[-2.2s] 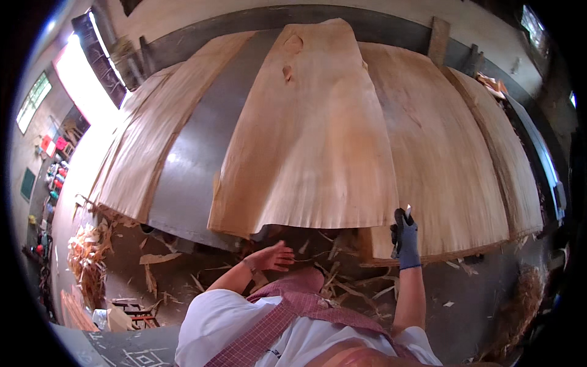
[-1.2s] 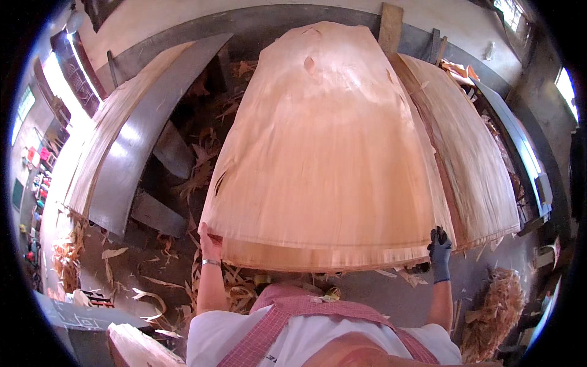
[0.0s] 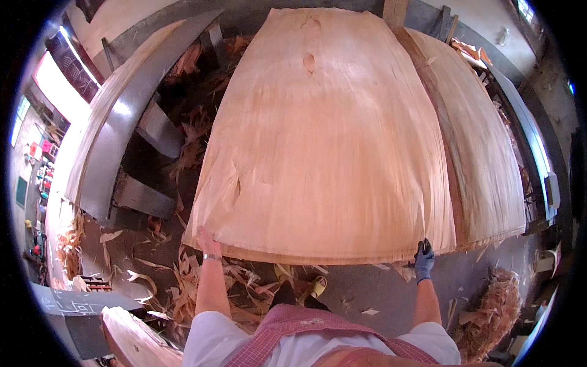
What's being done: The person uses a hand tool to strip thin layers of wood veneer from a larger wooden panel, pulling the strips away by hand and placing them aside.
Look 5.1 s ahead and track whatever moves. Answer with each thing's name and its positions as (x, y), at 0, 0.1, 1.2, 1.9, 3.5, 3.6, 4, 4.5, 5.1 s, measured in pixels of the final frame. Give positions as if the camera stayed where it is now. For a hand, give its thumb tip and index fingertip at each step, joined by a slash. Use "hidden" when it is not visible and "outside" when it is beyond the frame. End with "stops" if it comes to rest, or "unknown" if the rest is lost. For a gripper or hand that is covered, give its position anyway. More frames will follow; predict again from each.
large veneer sheet with an oval knot: (321, 142) (324, 143) (317, 152) (307, 157) (301, 204) (314, 203) (326, 194) (322, 86) (322, 86)
long thin bamboo stick: hidden hidden hidden hidden hidden hidden hidden (419, 272) (458, 240)
small dark knife: (426, 246) (426, 248) (418, 253) (421, 248) hidden hidden (414, 254) hidden hidden
left hand: (199, 225)/(202, 223) (205, 229)/(207, 228) (207, 238)/(208, 235) (209, 237)/(212, 235) (193, 250)/(198, 250) (197, 247)/(197, 248) (287, 265)/(293, 238) (286, 265)/(295, 237) (289, 261)/(291, 240)
right hand: (420, 242)/(425, 239) (421, 244)/(426, 241) (413, 250)/(419, 246) (416, 246)/(421, 242) (418, 251)/(423, 243) (417, 251)/(425, 244) (410, 252)/(421, 248) (415, 282)/(415, 289) (436, 330)/(444, 320)

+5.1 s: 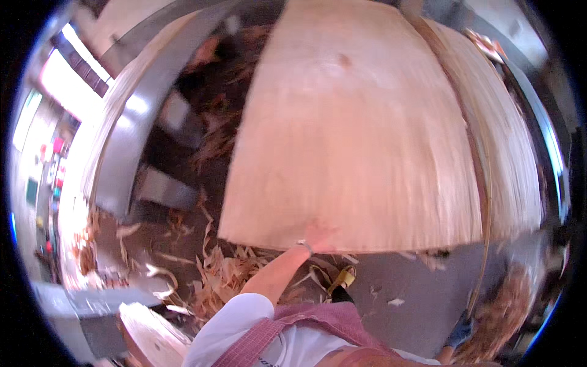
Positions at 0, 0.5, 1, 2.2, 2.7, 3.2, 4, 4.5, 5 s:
large veneer sheet with narrow splits: (105, 119) (105, 119) (105, 119) (102, 151) (88, 148) (79, 154) (78, 162) (91, 139) (97, 146)
long thin bamboo stick: (487, 229) (223, 129) (97, 152) (62, 156) (65, 161) (59, 183) (60, 205) (79, 180) (80, 195)
small dark knife: hidden hidden hidden (92, 171) (74, 165) (73, 180) (73, 198) (90, 164) (111, 189)
left hand: (334, 250)/(335, 229) (54, 290)/(63, 279) (37, 228)/(46, 220) (80, 187)/(81, 191) (84, 190)/(86, 192) (70, 188)/(72, 189) (74, 204)/(77, 202) (80, 176)/(84, 174) (87, 197)/(89, 196)
right hand: (466, 320)/(473, 309) (278, 215)/(280, 219) (125, 185)/(128, 190) (90, 173)/(94, 167) (73, 166)/(75, 160) (72, 180)/(75, 181) (72, 197)/(78, 195) (89, 169)/(92, 166) (107, 191)/(116, 191)

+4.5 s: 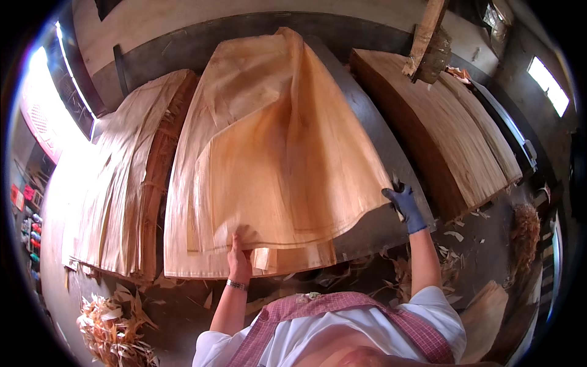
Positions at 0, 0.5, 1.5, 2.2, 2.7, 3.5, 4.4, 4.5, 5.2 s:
large veneer sheet with narrow splits: (280, 151) (298, 169) (301, 140) (297, 144) (309, 148) (291, 167) (273, 150) stops
long thin bamboo stick: (400, 213) (429, 230) hidden (424, 207) (433, 216) (359, 158) (382, 141) stops
small dark knife: (396, 184) (413, 214) (406, 198) (425, 217) (408, 224) (380, 232) (420, 211) (422, 203) (435, 90)
wrapped wooden tape dispenser: (428, 55) (428, 55) (428, 55) (428, 55) (428, 55) hidden (410, 49) (412, 49) (456, 70)
white tape strip: hidden hidden hidden hidden hidden hidden (360, 54) (357, 58) (362, 143)
left hand: (236, 237)/(241, 231) (239, 282)/(243, 278) (237, 227)/(244, 230) (245, 236)/(253, 243) (259, 233)/(263, 240) (263, 243)/(263, 249) (394, 74)/(387, 79) (394, 78)/(387, 83) (408, 139)/(406, 139)
right hand: (386, 194)/(394, 187) (409, 218)/(412, 215) (404, 203)/(408, 205) (417, 217)/(415, 223) (428, 233)/(430, 236) (379, 227)/(377, 231) (421, 213)/(415, 213) (421, 204)/(417, 202) (440, 95)/(435, 99)

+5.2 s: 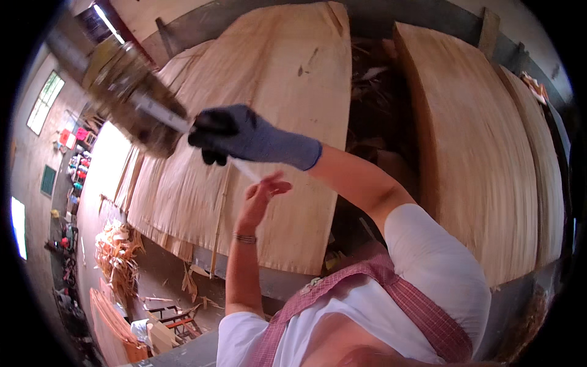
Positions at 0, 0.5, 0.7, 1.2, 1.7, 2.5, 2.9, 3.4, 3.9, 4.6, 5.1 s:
small dark knife: (200, 126) (225, 113) (257, 92) (347, 119) (371, 104) (398, 87) (418, 46) (370, 9) outside outside (288, 22)
wrapped wooden tape dispenser: (138, 103) (155, 61) (165, 38) (165, 38) (165, 38) (165, 38) (165, 38) (165, 38) (165, 38) hidden hidden
white tape strip: (234, 161) (256, 145) (293, 111) (336, 76) stops
small reddish veneer piece: (396, 172) (396, 172) (396, 172) (396, 172) (394, 166) (397, 79) (386, 26) (340, 7) (294, 13) (248, 33) (266, 51)
left hand: (258, 180)/(273, 175) (195, 107)/(203, 98) (187, 85)/(198, 74) (321, 73)/(314, 74) (341, 92)/(329, 91) (390, 64)/(389, 70) (379, 3)/(373, 3) outside outside (263, 52)/(258, 59) (290, 69)/(288, 75)
right hand: (196, 140)/(198, 146) (236, 120)/(230, 115) (263, 105)/(257, 97) (348, 123)/(349, 120) (375, 161)/(378, 161) (400, 88)/(399, 80) (410, 50)/(415, 41) (367, 13)/(366, 6) (294, 1)/outside outside (286, 26)/(278, 28)

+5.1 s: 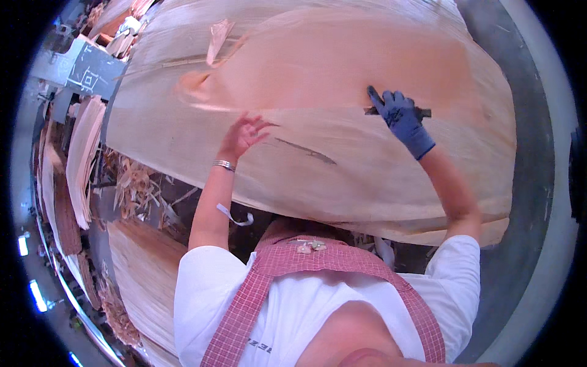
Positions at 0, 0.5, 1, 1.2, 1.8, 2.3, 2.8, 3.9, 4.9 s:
small dark knife: (397, 112) (388, 161) (338, 147) (284, 118) (253, 114) (255, 118) (288, 146) (264, 104) (400, 168)
small reddish veneer piece: (335, 73) (336, 120) (329, 126) (325, 127) (333, 130) stops
left hand: (244, 113)/(254, 111) (233, 101)/(224, 99) (233, 108)/(228, 107) (223, 112)/(212, 114) (240, 116)/(236, 105) (239, 113)/(238, 104) (269, 127)/(260, 113) (277, 125)/(262, 109) (266, 124)/(265, 101)
right hand: (387, 107)/(372, 88) (378, 161)/(366, 146) (338, 153)/(334, 138) (286, 124)/(284, 117) (254, 122)/(257, 113) (257, 125)/(259, 117) (293, 154)/(292, 146) (270, 103)/(268, 99) (400, 171)/(403, 162)

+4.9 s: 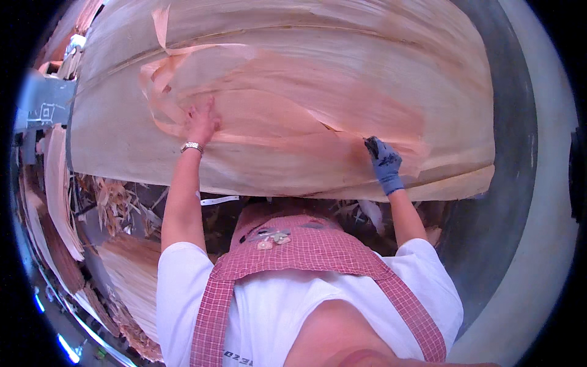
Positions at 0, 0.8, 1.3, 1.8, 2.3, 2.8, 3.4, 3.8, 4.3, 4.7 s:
small dark knife: (370, 146) (306, 136) (287, 111) (277, 115) (225, 170) (329, 160) (334, 148) (321, 111) (272, 90) (277, 97)
white tape strip: (217, 200) (217, 200) (217, 200) (217, 200) (208, 179) (313, 163) (325, 171) (305, 122) (271, 130) (267, 100)
small reddish veneer piece: (298, 110) (298, 110) (268, 111) (267, 118) (268, 120) (261, 121) stops
long ragged veneer offcut: (252, 140) (243, 189) (209, 210) (255, 211) stops
left hand: (217, 121)/(211, 97) (228, 119)/(214, 93) (186, 175)/(184, 161) (247, 110)/(254, 99) (247, 104)/(254, 94) (264, 115)/(265, 94) (313, 155)/(330, 139) (283, 131)/(286, 117) (251, 111)/(259, 94) (253, 109)/(260, 96)
right hand: (370, 149)/(373, 139) (304, 145)/(310, 138) (284, 113)/(293, 114) (268, 122)/(266, 121) (220, 186)/(213, 175) (316, 167)/(313, 162) (331, 153)/(332, 153) (310, 121)/(308, 120) (263, 98)/(269, 100) (270, 116)/(275, 112)

